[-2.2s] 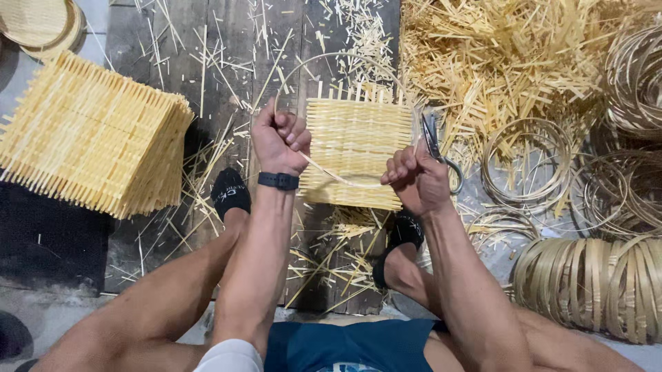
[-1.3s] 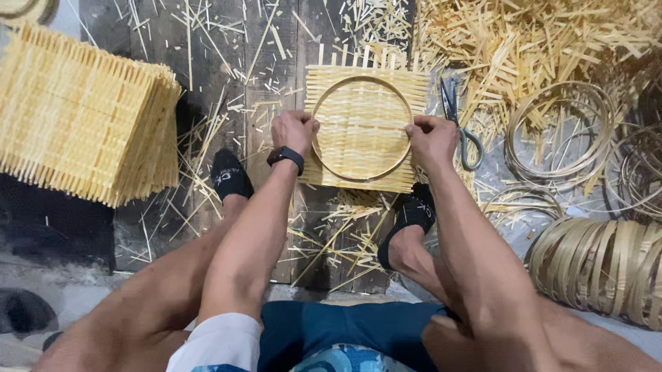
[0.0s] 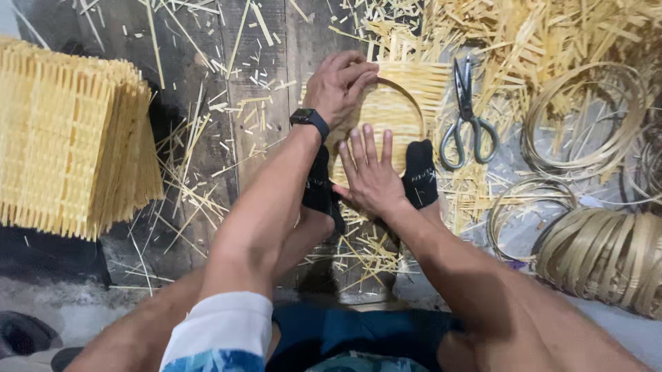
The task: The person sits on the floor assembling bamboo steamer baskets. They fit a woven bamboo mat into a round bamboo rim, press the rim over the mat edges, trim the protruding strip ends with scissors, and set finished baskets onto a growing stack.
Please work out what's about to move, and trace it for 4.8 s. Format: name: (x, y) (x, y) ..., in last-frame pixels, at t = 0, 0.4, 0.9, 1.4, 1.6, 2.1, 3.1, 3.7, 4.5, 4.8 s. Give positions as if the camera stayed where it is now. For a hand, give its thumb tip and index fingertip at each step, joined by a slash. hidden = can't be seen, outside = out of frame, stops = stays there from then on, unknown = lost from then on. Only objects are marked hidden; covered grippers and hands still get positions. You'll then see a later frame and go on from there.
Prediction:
round bamboo rim: (374, 130) (376, 132) (371, 134) (365, 135) (362, 137) (364, 124) (358, 121) (353, 139) (355, 136) (359, 141)
woven bamboo mat: (376, 124) (378, 125) (373, 131) (368, 136) (363, 139) (365, 128) (363, 122) (357, 140) (358, 138) (363, 142)
round wooden mold: hidden hidden hidden hidden hidden hidden (359, 121) (355, 138) (357, 136) (361, 141)
large metal scissors: (467, 116) (467, 116) (467, 116) (467, 116) (467, 116) (467, 116) (465, 134) (422, 165) (439, 151) (423, 138)
left hand: (376, 76)/(376, 68) (373, 74)/(372, 72) (369, 71)/(365, 75) (329, 74)/(313, 59) (315, 107)/(312, 105) (353, 96)/(327, 62) (364, 144)/(379, 104) (374, 156)/(339, 103) (383, 153)/(356, 103) (389, 156)/(364, 112)
right hand: (330, 187)/(340, 141) (334, 184)/(337, 146) (388, 79)/(387, 77) (340, 65)/(350, 82) (331, 78)/(345, 80) (386, 51)/(404, 32) (451, 159)/(457, 153) (410, 172)/(415, 185) (429, 171)/(454, 159) (432, 155)/(449, 144)

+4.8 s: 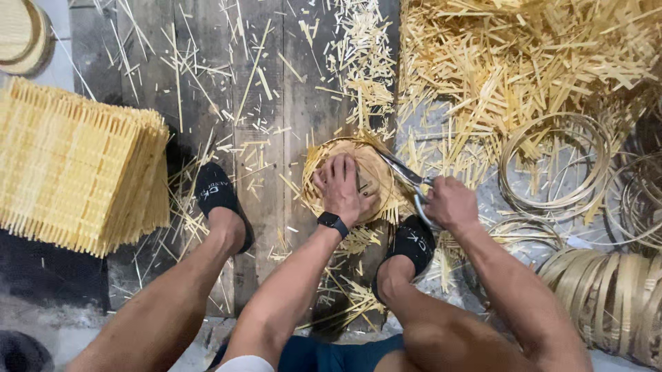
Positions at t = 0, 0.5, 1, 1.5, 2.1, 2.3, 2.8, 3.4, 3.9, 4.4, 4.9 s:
round bamboo rim: (349, 181) (350, 186) (353, 187) (353, 188) (350, 185) (354, 189) (353, 191) (344, 185) (348, 190) (347, 190) (350, 196)
woven bamboo mat: (349, 181) (350, 186) (353, 187) (353, 188) (350, 185) (354, 189) (353, 191) (344, 185) (348, 190) (347, 190) (350, 196)
round wooden mold: (350, 181) (352, 186) (355, 188) (354, 188) (352, 186) (356, 189) (354, 192) (345, 186) (349, 190) (348, 190) (351, 196)
large metal scissors: (413, 181) (404, 171) (405, 168) (416, 171) (416, 163) (408, 171) (405, 175) (399, 168) (397, 167) (402, 166) (461, 138)
left hand: (377, 195)/(352, 155) (362, 213)/(365, 161) (363, 213)/(345, 160) (345, 215)/(363, 166) (371, 205)/(329, 161) (373, 213)/(343, 159) (351, 225)/(359, 167) (356, 200)/(342, 156) (345, 205)/(359, 161) (365, 216)/(356, 165) (370, 218)/(373, 179)
right hand: (419, 196)/(435, 187) (418, 184)/(437, 174) (423, 186)/(436, 175) (426, 180)/(438, 168) (423, 185)/(447, 166) (415, 188)/(443, 170) (422, 183)/(435, 171) (414, 184)/(434, 172) (415, 184)/(436, 182) (415, 183)/(435, 180) (446, 142)/(464, 150)

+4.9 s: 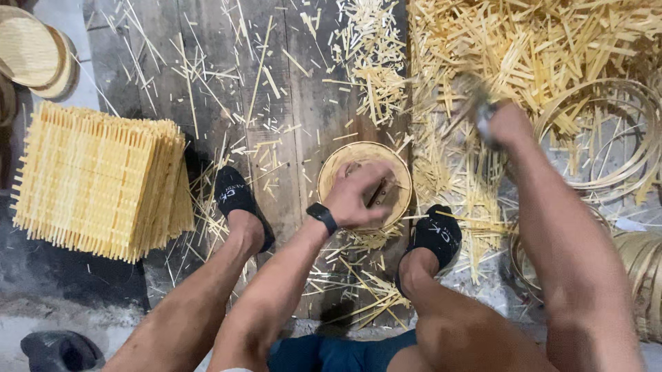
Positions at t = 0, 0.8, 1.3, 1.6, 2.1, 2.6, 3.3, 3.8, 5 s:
round bamboo rim: (364, 186) (376, 199) (372, 196) (369, 171) (355, 159) (376, 157) outside hidden hidden
woven bamboo mat: (364, 186) (376, 199) (372, 196) (369, 171) (355, 159) (378, 151) outside hidden hidden
round wooden mold: (365, 186) (377, 200) (371, 196) (369, 171) (357, 162) (382, 173) (403, 173) (359, 157) (366, 178)
woven bamboo mat: (85, 181) (85, 181) (85, 181) (85, 181) (85, 181) (85, 181) (85, 181) (85, 181) (336, 123)
left hand: (387, 208)/(387, 167) (381, 144)/(373, 144) (338, 179)/(331, 178) (345, 199)/(351, 194) (334, 189)/(333, 185) (361, 155)/(358, 142) (323, 139)/(325, 138) (266, 136)/(248, 124) (347, 182)/(347, 156)
right hand: (467, 119)/(489, 126) (407, 178)/(413, 176) (408, 190)/(410, 193) (403, 193)/(399, 198) (404, 178)/(400, 180) (387, 185)/(373, 172) (438, 184)/(414, 162) (400, 179)/(391, 180) (434, 164)/(419, 168)

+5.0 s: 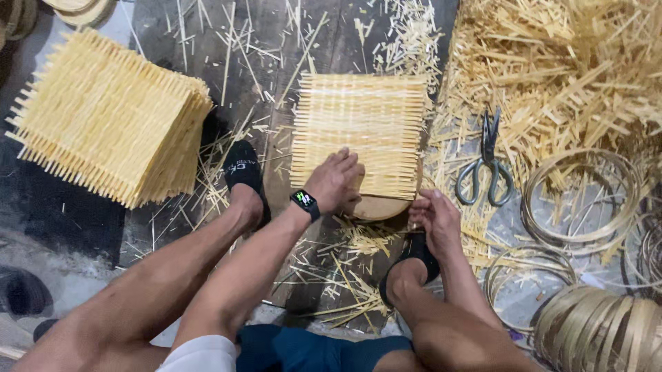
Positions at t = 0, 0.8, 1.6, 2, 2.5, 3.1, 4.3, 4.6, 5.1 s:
woven bamboo mat: (358, 138) (363, 134) (380, 169) (379, 176) stops
woven bamboo mat: (359, 134) (277, 51) (140, 134) stops
round bamboo rim: hidden hidden hidden hidden (583, 212) (563, 204) (413, 171) (398, 208) (396, 217)
left hand: (355, 191)/(361, 167) (238, 90)/(246, 71) (334, 164)/(324, 158) (329, 172)/(320, 167) (311, 164)/(289, 146) (437, 148)/(451, 143) (330, 114)/(339, 134) (361, 123)/(340, 146) (369, 149)/(350, 168)
right hand: (437, 194)/(421, 195) (440, 171)/(425, 171) (422, 222)/(432, 220) (412, 195)/(415, 187) (522, 206)/(544, 206) outside/(659, 239) (528, 148)/(490, 170) (480, 158)/(474, 196) (446, 169)/(463, 200)

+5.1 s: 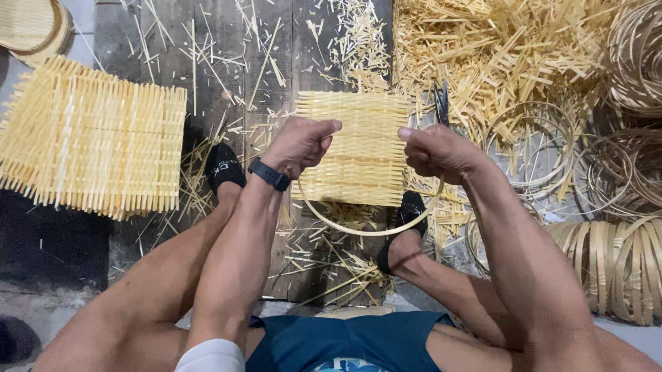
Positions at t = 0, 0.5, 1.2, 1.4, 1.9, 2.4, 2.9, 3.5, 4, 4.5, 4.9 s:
woven bamboo mat: (350, 149) (350, 149) (350, 149) (350, 149) (350, 149) (361, 145) (363, 148) (364, 152) (353, 159) stops
round bamboo rim: (370, 178) (352, 153) (350, 155) (353, 155) (351, 160) (358, 162) (357, 163) (356, 166) (355, 166) (351, 169) (348, 164)
left hand: (336, 121)/(322, 141) (310, 138)/(305, 127) (308, 151)/(301, 146) (310, 151)/(303, 147) (308, 156)/(302, 152) (348, 120)/(351, 115) (350, 125)/(350, 119) (349, 120)/(348, 118) (348, 117)/(342, 128) (346, 118)/(335, 131) (314, 124)/(310, 123)
right hand: (404, 127)/(424, 151) (395, 144)/(400, 134) (395, 148)/(398, 143) (396, 149)/(400, 144) (396, 153)/(399, 149) (327, 213)/(327, 171) (336, 207)/(330, 180) (329, 201)/(331, 170) (361, 124)/(363, 133) (367, 119)/(369, 138) (316, 116)/(326, 123)

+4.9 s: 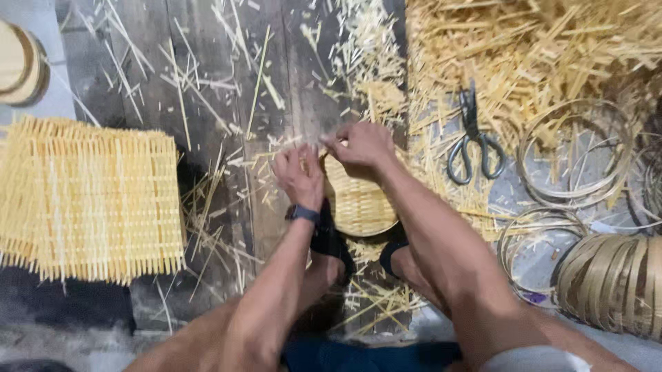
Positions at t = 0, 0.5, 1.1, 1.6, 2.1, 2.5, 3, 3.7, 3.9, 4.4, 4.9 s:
round wooden mold: hidden hidden (350, 169) (358, 167) (361, 179) (369, 180) (371, 183) stops
large metal scissors: (473, 134) (473, 134) (464, 125) (474, 173) (431, 185) (426, 167) (423, 162) (422, 157) stops
woven bamboo mat: (363, 188) (366, 183) (353, 169) (358, 165) (361, 179) (369, 181) (368, 185) (367, 183) (371, 183) stops
round bamboo rim: (362, 186) (366, 183) (350, 169) (358, 166) (361, 179) (369, 180) (370, 183) (369, 183) (372, 183) stops
left hand: (319, 144)/(315, 141) (338, 142)/(321, 126) (344, 216)/(342, 193) (376, 193)/(338, 142) (383, 201)/(355, 145) (400, 192)/(370, 150) (387, 211)/(384, 158) (399, 188)/(360, 151) (393, 194)/(365, 151) (406, 191)/(369, 153) (398, 202)/(383, 157)
right hand: (321, 137)/(333, 139) (394, 110)/(397, 109) (455, 164)/(478, 149) (454, 196)/(459, 195) (417, 200)/(432, 210) (437, 184)/(456, 178) (435, 176)/(452, 164) (436, 173)/(454, 160) (437, 173)/(453, 156) (433, 172)/(458, 145) (438, 171)/(458, 155)

